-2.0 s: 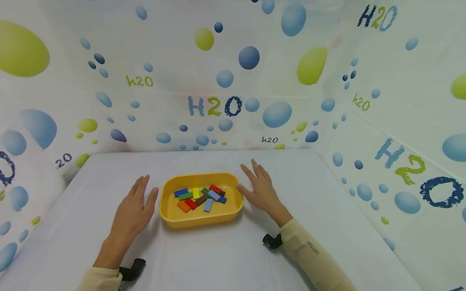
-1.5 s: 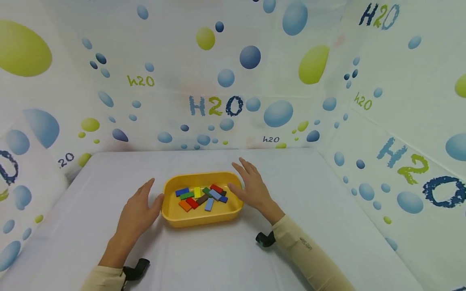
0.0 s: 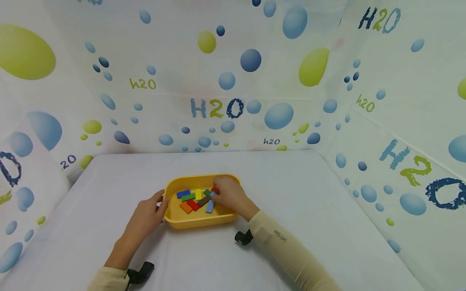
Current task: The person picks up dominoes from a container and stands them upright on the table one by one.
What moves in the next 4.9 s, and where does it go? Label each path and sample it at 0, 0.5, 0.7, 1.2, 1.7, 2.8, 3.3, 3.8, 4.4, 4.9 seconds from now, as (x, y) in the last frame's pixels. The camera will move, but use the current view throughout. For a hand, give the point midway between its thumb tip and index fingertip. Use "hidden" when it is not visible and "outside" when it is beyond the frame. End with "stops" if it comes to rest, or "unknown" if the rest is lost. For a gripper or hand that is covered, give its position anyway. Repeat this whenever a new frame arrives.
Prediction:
light blue domino: (213, 194) (213, 194) (213, 194) (214, 195) (213, 195) (212, 193) (212, 193) (212, 187) (221, 181) (229, 175)
right hand: (206, 193) (208, 198) (208, 198) (207, 196) (205, 197) (206, 194) (206, 194) (204, 188) (214, 182) (222, 177)

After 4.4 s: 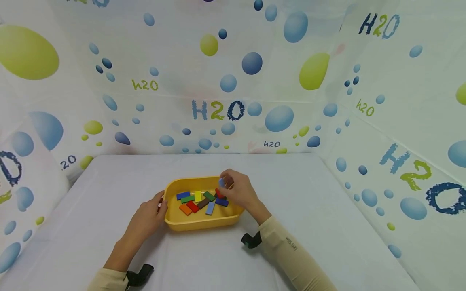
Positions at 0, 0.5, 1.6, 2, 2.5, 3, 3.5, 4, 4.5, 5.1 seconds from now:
light blue domino: (221, 183) (230, 176) (247, 170) (250, 170) (255, 172) (257, 175) (258, 177) (258, 181) (258, 182) (262, 183)
right hand: (214, 183) (223, 179) (239, 171) (243, 172) (247, 174) (250, 177) (251, 180) stops

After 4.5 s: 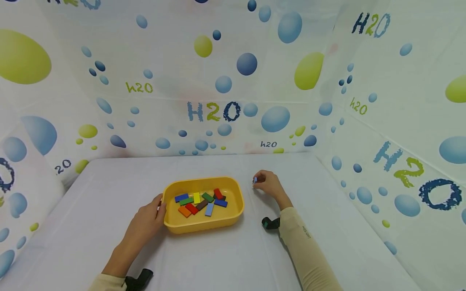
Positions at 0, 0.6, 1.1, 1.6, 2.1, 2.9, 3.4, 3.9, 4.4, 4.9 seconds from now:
right hand: (248, 183) (251, 180) (249, 175) (242, 175) (233, 174) (212, 186) (212, 188) (212, 190) (213, 194) (213, 198)

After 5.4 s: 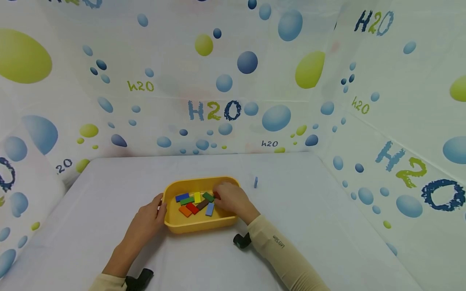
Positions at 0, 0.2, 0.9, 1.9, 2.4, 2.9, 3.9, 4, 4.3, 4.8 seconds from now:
red domino: (217, 194) (217, 195) (217, 197) (216, 194) (215, 193) (215, 189) (219, 184) (219, 184) (221, 182) (225, 180)
right hand: (210, 199) (209, 200) (209, 198) (209, 197) (207, 197) (207, 194) (211, 187) (212, 187) (214, 185) (218, 183)

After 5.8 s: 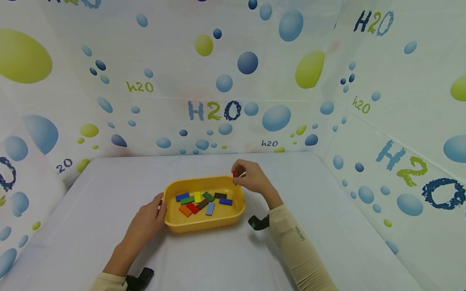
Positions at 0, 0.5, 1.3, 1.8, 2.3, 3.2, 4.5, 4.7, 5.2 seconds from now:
red domino: (235, 175) (241, 171) (250, 168) (254, 167) (257, 168) (260, 169) (263, 174) (263, 175) (263, 179)
right hand: (227, 177) (232, 173) (242, 170) (246, 169) (249, 169) (254, 170) (256, 175) stops

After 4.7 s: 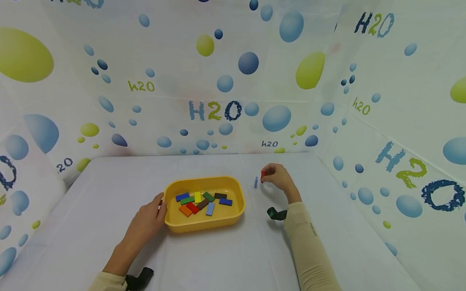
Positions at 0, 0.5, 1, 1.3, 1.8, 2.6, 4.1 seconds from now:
right hand: (256, 176) (256, 178) (255, 180) (256, 180) (257, 179) (249, 167) (214, 191)

